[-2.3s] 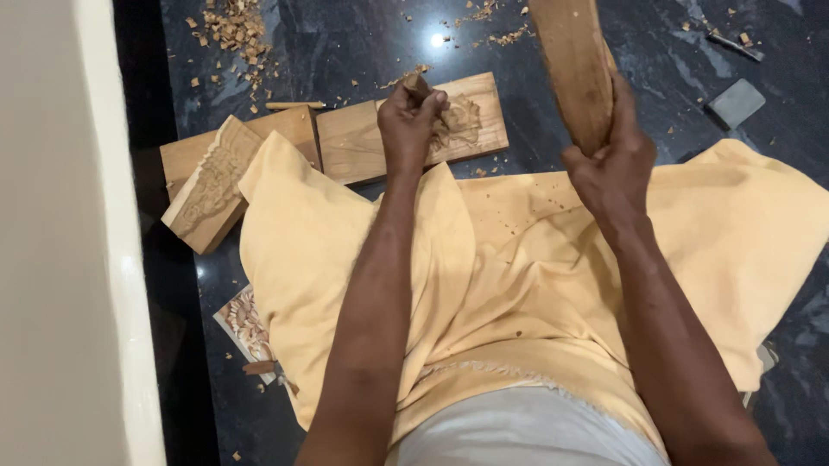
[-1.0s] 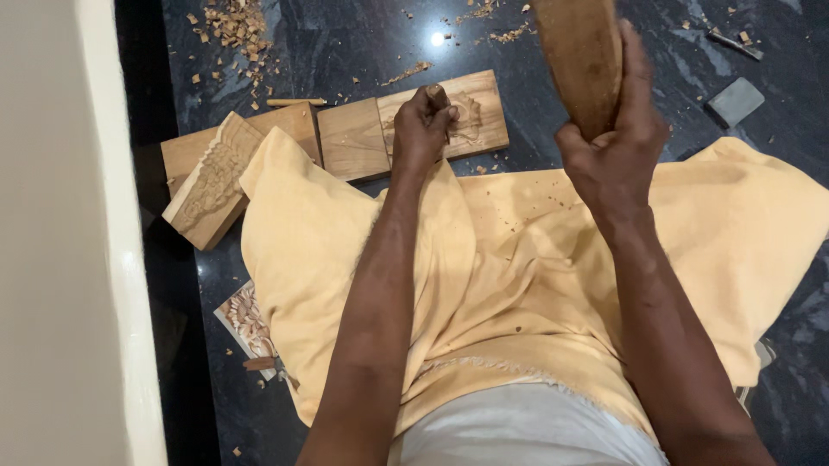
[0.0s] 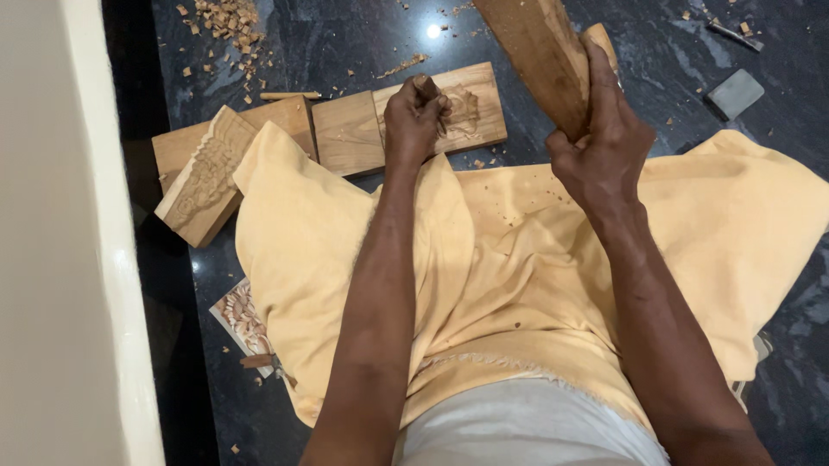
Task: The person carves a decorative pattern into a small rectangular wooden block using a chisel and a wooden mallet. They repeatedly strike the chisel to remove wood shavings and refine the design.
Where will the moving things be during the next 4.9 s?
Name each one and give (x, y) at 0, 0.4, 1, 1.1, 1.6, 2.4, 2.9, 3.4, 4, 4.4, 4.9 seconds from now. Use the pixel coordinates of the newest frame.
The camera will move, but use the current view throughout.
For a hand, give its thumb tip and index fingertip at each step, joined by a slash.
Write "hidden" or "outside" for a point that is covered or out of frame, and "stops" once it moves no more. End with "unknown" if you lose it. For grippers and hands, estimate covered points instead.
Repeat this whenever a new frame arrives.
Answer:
wooden mallet: (547, 62) (541, 62) (488, 88) (503, 76) (493, 68) (559, 110) (553, 106) stops
small chisel with dark handle: (430, 101) (432, 101) (442, 101) (434, 98) (439, 100) (391, 92) (401, 68) (511, 106) (581, 110) stops
large flat chisel with light wooden handle: (609, 62) (609, 62) (609, 62) (609, 62) (609, 62) (609, 62) (609, 62) (609, 62) (608, 82) (612, 83) (422, 129)
left hand: (442, 95)/(441, 93) (446, 96)/(444, 92) (450, 105)/(446, 95) (445, 101)/(441, 98) (447, 106)/(444, 99) (398, 71)/(394, 66) (427, 52)/(432, 58) (517, 91)/(517, 77) (525, 192)/(507, 156) (534, 192)/(519, 162) (399, 70)/(418, 84)
right hand: (569, 127)/(593, 42) (560, 126)/(590, 43) (525, 143)/(528, 68) (533, 138)/(545, 59) (529, 133)/(542, 56) (551, 157)/(578, 119) (543, 143)/(573, 127) (525, 128)/(524, 112) (611, 94)/(619, 87) (625, 90)/(632, 79) (500, 143)/(496, 137)

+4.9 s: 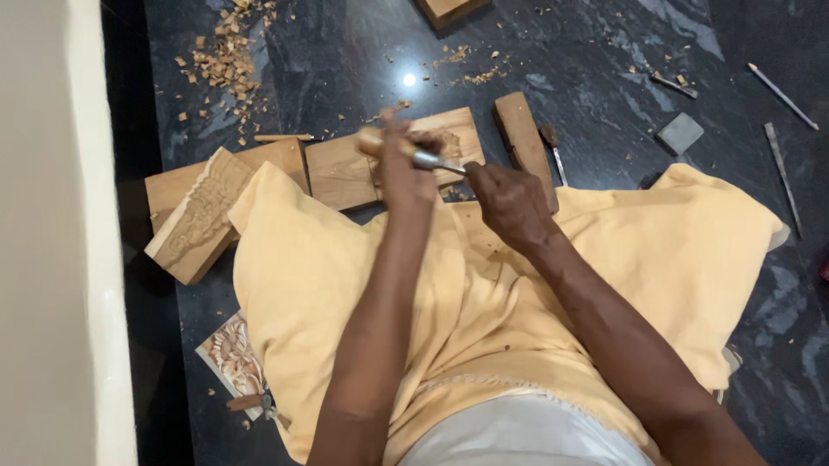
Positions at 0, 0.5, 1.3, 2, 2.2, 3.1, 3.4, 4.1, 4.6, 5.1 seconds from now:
wooden mallet: (526, 149) (526, 149) (526, 149) (526, 149) (525, 149) (699, 141) (699, 141) (649, 145) (661, 135) (629, 151)
large flat chisel with light wooden handle: (427, 160) (386, 152) (382, 157) (331, 111) (455, 51) (533, 170) (531, 167) (534, 158) stops
left hand: (387, 115)/(404, 127) (319, 110)/(355, 116) (273, 126)/(348, 72) (286, 50)/(305, 31) (504, 56)/(475, 21) (593, 177)/(589, 144) (593, 172)/(587, 143) (589, 151)/(589, 125) (585, 149)/(587, 123) (582, 152)/(584, 129)
right hand: (482, 178)/(477, 173) (591, 157)/(588, 161) (473, 195)/(461, 203) (543, 173)/(541, 173) (532, 176)/(550, 148) (659, 188)/(680, 167) (660, 192)/(680, 172) (633, 205)/(665, 154) (619, 202)/(650, 145) (612, 202)/(638, 153)

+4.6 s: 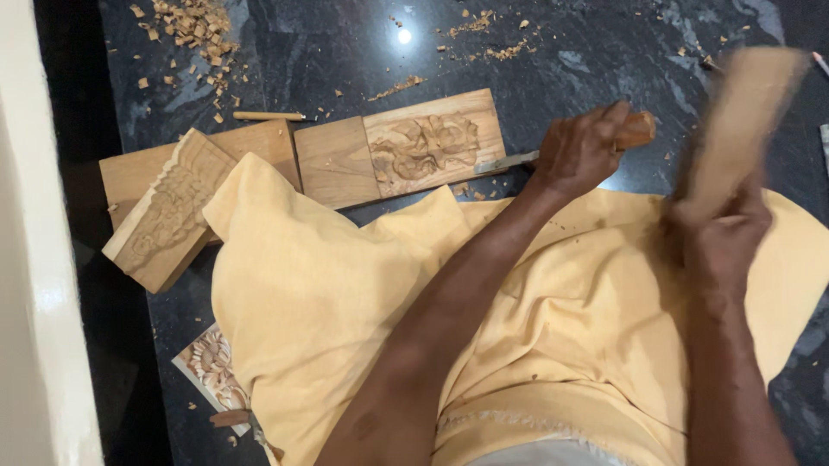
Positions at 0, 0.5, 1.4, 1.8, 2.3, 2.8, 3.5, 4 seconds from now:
wooden mallet: (733, 145) (686, 159) (721, 179) (668, 190) (667, 210) (658, 212) (718, 207) (696, 178)
left hand: (616, 142)/(623, 113) (611, 145)/(618, 120) (609, 151)/(620, 141) (605, 160)/(616, 144) (595, 169)/(622, 140) (599, 163)/(617, 145) (618, 148)/(624, 132) (607, 149)/(621, 122)
right hand: (659, 212)/(703, 148) (649, 211)/(685, 156) (656, 227)/(692, 181) (652, 236)/(688, 183) (634, 251)/(674, 205) (632, 256)/(668, 203) (662, 248)/(707, 202) (664, 220)/(695, 179)

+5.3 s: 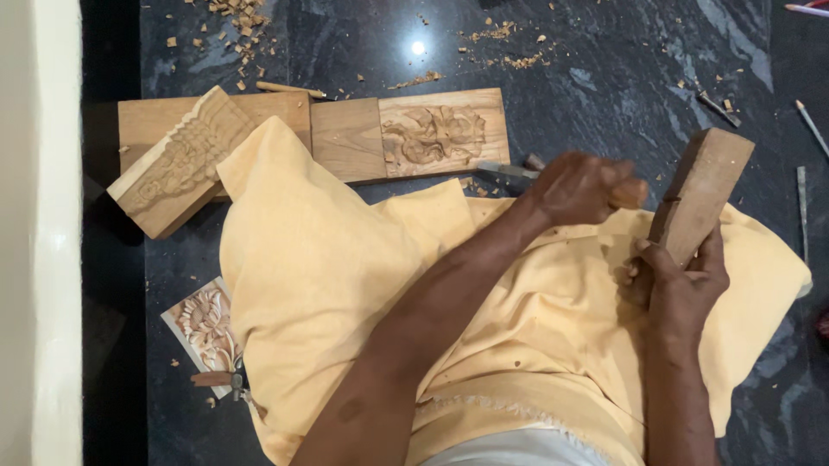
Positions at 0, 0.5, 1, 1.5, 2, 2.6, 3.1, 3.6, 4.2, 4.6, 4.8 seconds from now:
wooden mallet: (692, 210) (698, 215) (716, 220) (678, 210) (685, 203) (653, 199) (710, 207) (690, 171) (725, 161) (723, 172) (750, 196)
large flat chisel with light wooden handle: (557, 180) (551, 171) (546, 171) (546, 167) (545, 164) (537, 133) (546, 157) (549, 154) (544, 152) (562, 148) (552, 159)
left hand: (608, 193)/(626, 181) (600, 184)/(614, 165) (592, 182)/(620, 164) (587, 176)/(612, 157) (585, 168)/(610, 154) (600, 132)/(601, 114) (598, 156)/(611, 135) (601, 151)/(613, 128) (590, 149)/(598, 129) (620, 148)/(634, 119) (610, 148)/(621, 135)
right hand: (641, 244)/(682, 207) (644, 249)/(689, 210) (634, 251)/(674, 220) (621, 242)/(655, 211) (629, 234)/(653, 211) (615, 230)/(650, 195) (656, 238)/(705, 203) (648, 218)/(694, 182) (642, 206)/(673, 173) (662, 210)/(706, 177) (693, 224)/(744, 201)

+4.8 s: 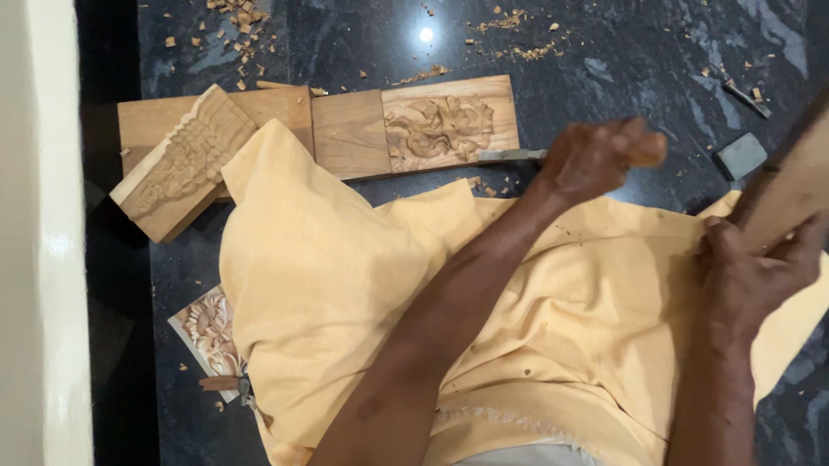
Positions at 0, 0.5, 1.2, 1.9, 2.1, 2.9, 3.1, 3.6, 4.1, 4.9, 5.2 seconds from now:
wooden mallet: (781, 194) (687, 155) (757, 165) (694, 154) (732, 160) (688, 164) (660, 169) (705, 163) (730, 163) (735, 161) (718, 163)
large flat chisel with light wooden handle: (565, 154) (557, 149) (552, 148) (554, 147) (573, 168) (548, 149) (547, 147) (577, 141) (551, 157) (544, 151) (542, 153)
left hand: (627, 141)/(640, 128) (615, 148)/(628, 112) (600, 141)/(615, 125) (626, 156)/(637, 145) (634, 170)/(651, 160) (597, 152)/(614, 133) (597, 151)/(613, 132) (642, 152)/(663, 125) (602, 155)/(612, 141) (595, 146)/(611, 126) (589, 151)/(610, 131)
right hand: (717, 225)/(774, 199) (685, 212)/(711, 176) (673, 205)/(713, 165) (647, 204)/(693, 158) (667, 206)/(720, 164) (647, 215)/(699, 170) (636, 212)/(674, 166) (643, 209)/(690, 165) (659, 211)/(721, 165) (661, 211)/(722, 167) (652, 216)/(689, 171)

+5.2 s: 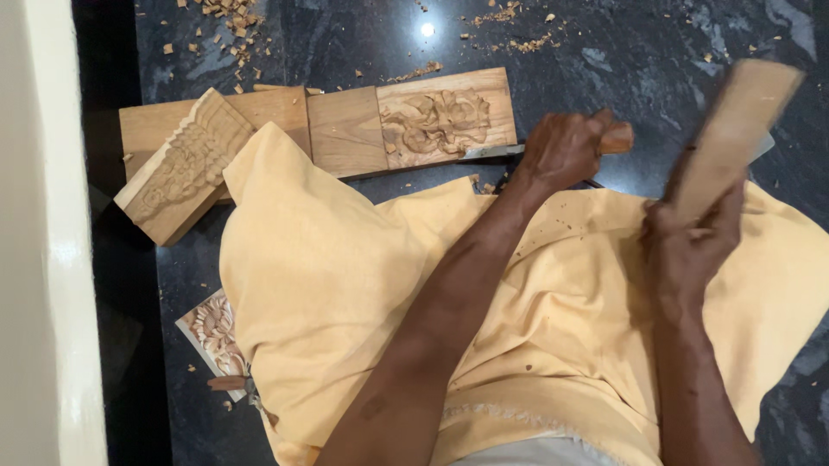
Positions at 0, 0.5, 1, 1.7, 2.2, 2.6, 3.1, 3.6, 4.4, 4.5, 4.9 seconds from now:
wooden mallet: (720, 151) (695, 150) (689, 147) (711, 147) (656, 141) (704, 132) (731, 132) (736, 126) (670, 137) (650, 139) (665, 138)
left hand: (590, 143)/(611, 122) (587, 139)/(607, 119) (587, 135)/(605, 112) (605, 131)/(613, 114) (588, 120)/(604, 94) (602, 112)/(623, 99) (599, 124)/(610, 105) (598, 131)/(607, 101) (583, 132)/(596, 106) (583, 132)/(596, 108) (578, 136)/(593, 111)
right hand: (654, 207)/(692, 161) (640, 205)/(664, 160) (640, 200)/(676, 154) (652, 198)/(696, 155) (634, 197)/(665, 148) (650, 188)/(691, 140) (663, 192)/(713, 144) (649, 186)/(687, 140) (627, 190)/(658, 148) stops

